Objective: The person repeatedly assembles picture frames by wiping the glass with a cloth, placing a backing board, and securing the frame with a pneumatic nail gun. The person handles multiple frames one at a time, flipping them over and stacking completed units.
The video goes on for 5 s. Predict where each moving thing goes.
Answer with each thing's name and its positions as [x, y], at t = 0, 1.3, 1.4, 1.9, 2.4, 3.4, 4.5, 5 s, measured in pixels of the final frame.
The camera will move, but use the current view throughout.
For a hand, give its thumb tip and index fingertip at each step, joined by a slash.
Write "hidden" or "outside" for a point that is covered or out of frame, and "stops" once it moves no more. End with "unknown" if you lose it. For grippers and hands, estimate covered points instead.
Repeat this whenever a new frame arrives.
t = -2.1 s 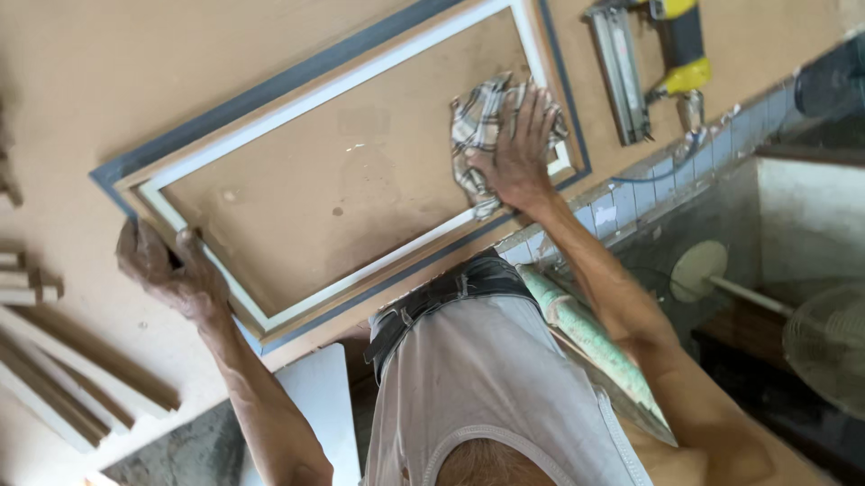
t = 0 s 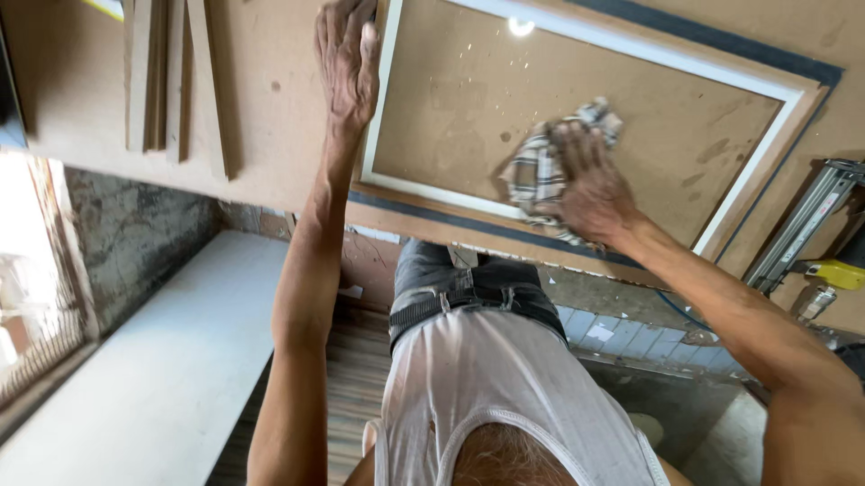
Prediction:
plaid cloth: [554, 169] outside outside outside stops
dark gray picture frame with glass: hidden [592, 142] [595, 138] [578, 132] [572, 132] stops
backing board with black and gold calligraphy front: hidden hidden outside outside outside outside [570, 98] [546, 113]
right hand: [520, 208]/[544, 129] outside outside outside outside outside [720, 202]/[757, 173] [702, 222]/[741, 196]

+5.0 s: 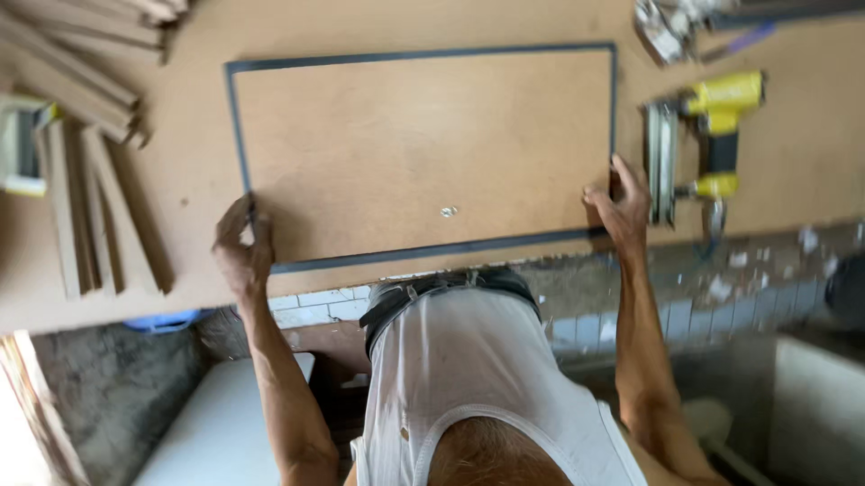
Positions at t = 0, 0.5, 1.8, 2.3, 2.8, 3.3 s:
backing board with black and gold calligraphy front: [426, 154] [425, 159] [424, 159] [429, 159] [425, 158] [406, 160]
left hand: [261, 208]/[243, 192] [267, 89]/[266, 65] [321, 263]/[265, 230] [328, 261]/[265, 224] [445, 231]/[430, 172] [562, 104]/[532, 50]
right hand: [592, 193]/[612, 161] [579, 239]/[602, 208] [574, 110]/[601, 47] [503, 129]/[518, 54] [458, 119]/[482, 45] [564, 243]/[598, 199]

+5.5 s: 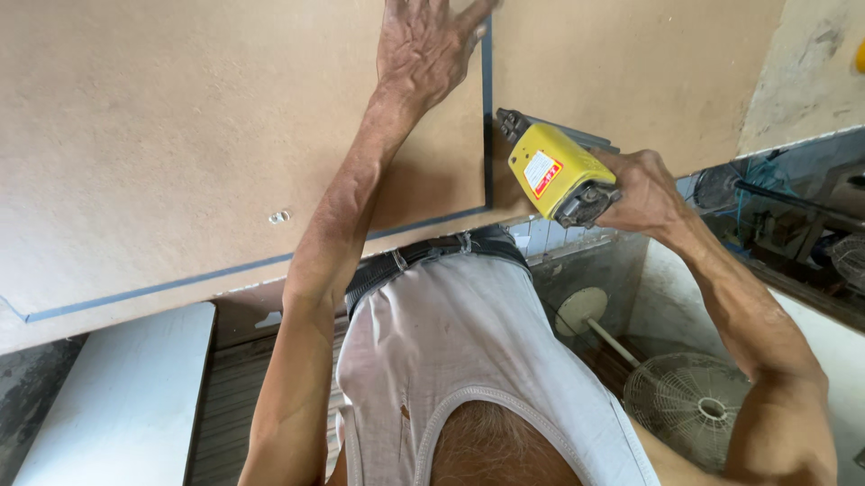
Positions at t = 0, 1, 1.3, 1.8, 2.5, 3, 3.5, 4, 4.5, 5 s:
dark gray picture frame with glass: [230, 142] [225, 132] [202, 140] [222, 90] [210, 119] [202, 120] [189, 142] [182, 137] [137, 138] [144, 140]
backing board with black and gold calligraphy front: [230, 142] [225, 132] [202, 140] [222, 90] [210, 119] [202, 120] [189, 142] [182, 137] [137, 150] [146, 153]
yellow pneumatic nail gun: [561, 173] [567, 85] [609, 165] [499, 165] [490, 39] [495, 31] [292, 26] [245, 21] outside outside
left hand: [467, 29]/outside [457, 19]/outside [362, 6]/outside outside [87, 57]/[31, 20] [121, 102]/[45, 44] [137, 87]/[52, 29] [146, 83]/[57, 20] [100, 81]/outside [120, 71]/outside
right hand: [577, 204]/[576, 158] [594, 136]/[593, 103] [574, 198]/[569, 155] [490, 169]/[495, 132] [513, 90]/[512, 44] [523, 94]/[524, 49] [387, 122]/[383, 71] [354, 118]/[355, 72] [157, 105]/[134, 48] [121, 90]/[101, 28]

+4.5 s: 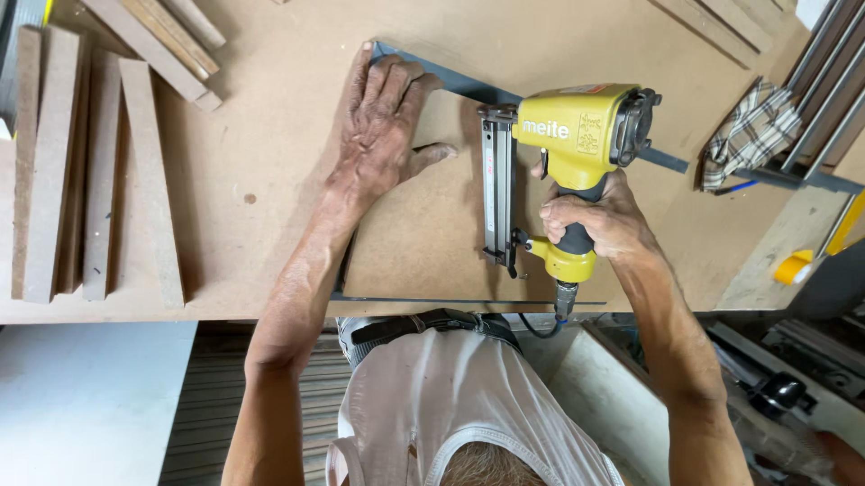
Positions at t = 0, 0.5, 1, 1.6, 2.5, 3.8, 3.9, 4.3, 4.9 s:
dark gray picture frame with glass: [459, 203] [462, 205] [460, 210] [470, 209] [479, 192] [500, 217] [496, 218] [482, 228] [478, 231]
backing board with black and gold calligraphy front: [453, 209] [456, 213] [453, 211] [458, 214] [464, 159] [500, 217] [496, 218] [482, 228] [478, 231]
yellow pneumatic nail gun: [561, 169] [551, 157] [526, 167] [484, 174] [457, 272] [548, 326] stops
left hand: [452, 157]/[432, 77] [467, 156]/[449, 77] [446, 169]/[395, 100] [430, 192]/[399, 156] [405, 245]/[378, 219] [439, 266]/[459, 243] [458, 271]/[484, 248] [464, 276]/[489, 253] [467, 275]/[491, 254]
right hand: [548, 215]/[542, 176] [550, 206]/[544, 164] [537, 216]/[525, 172] [515, 222]/[503, 178] [494, 291]/[478, 252] [538, 356]/[540, 349] [539, 359]/[541, 353] [526, 360]/[530, 356] [529, 361]/[531, 356]

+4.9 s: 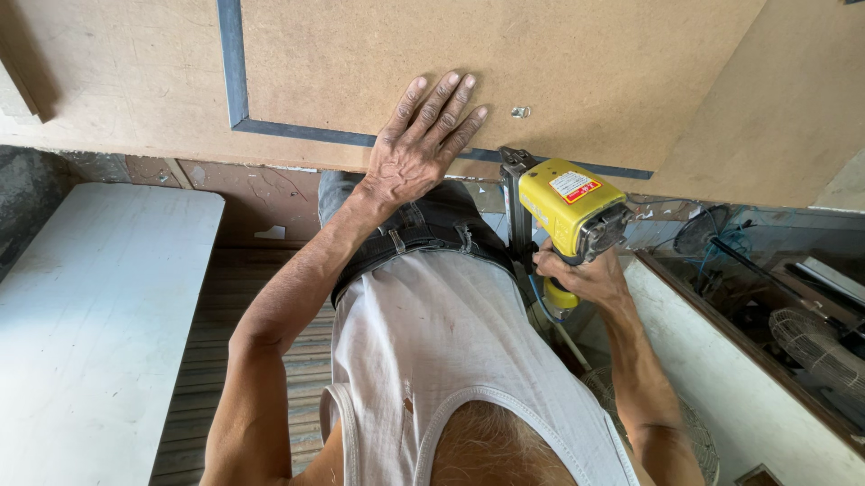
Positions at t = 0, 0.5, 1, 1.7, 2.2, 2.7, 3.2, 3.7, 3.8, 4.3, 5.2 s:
dark gray picture frame with glass: [466, 74] [434, 68] [425, 63] [424, 58] outside outside [565, 37] outside outside outside hidden
backing board with black and gold calligraphy front: [466, 74] [434, 68] [425, 63] [424, 58] outside outside [565, 37] outside outside outside hidden
yellow pneumatic nail gun: [564, 216] [629, 243] [640, 242] [646, 236] [732, 152] [759, 115] stops
left hand: [456, 142]/[484, 106] [518, 151]/[552, 120] [558, 160]/[593, 133] [564, 161]/[596, 133] [553, 150]/[578, 106] outside outside outside [638, 17]/outside [493, 131]/[493, 96] outside
right hand: [540, 259]/[544, 254] [601, 278]/[611, 242] [614, 273]/[624, 236] [617, 272]/[626, 236] [717, 168]/[725, 154] [649, 66]/[653, 62] [612, 198]/[615, 201] outside outside outside outside

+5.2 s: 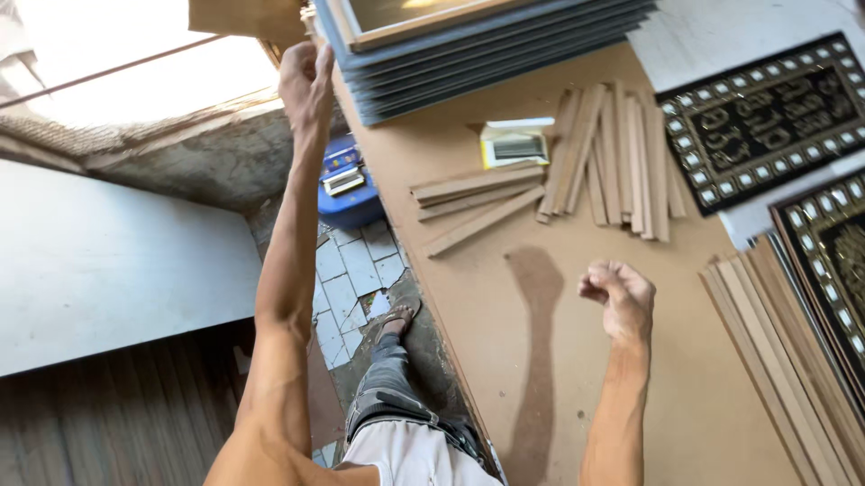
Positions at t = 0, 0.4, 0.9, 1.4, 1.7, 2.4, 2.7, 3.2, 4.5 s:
plaid cloth: outside outside outside outside outside outside [623, 473] outside outside
dark gray picture frame with glass: [432, 14] outside [468, 92] [574, 398] [559, 390] [569, 405] [578, 411] [580, 423] [577, 421]
left hand: [329, 42]/[318, 43] [339, 15]/[344, 3] [348, 112]/[365, 67] [470, 284]/[498, 275] [477, 271]/[485, 261] [491, 289]/[501, 270] [585, 284]/[586, 258] [586, 283]/[588, 262] [574, 282]/[576, 262]
right hand: [597, 273]/[595, 271] [511, 57]/[506, 60] [662, 245]/[619, 209] outside outside outside [575, 459]/[618, 456] [590, 476]/[639, 463] outside

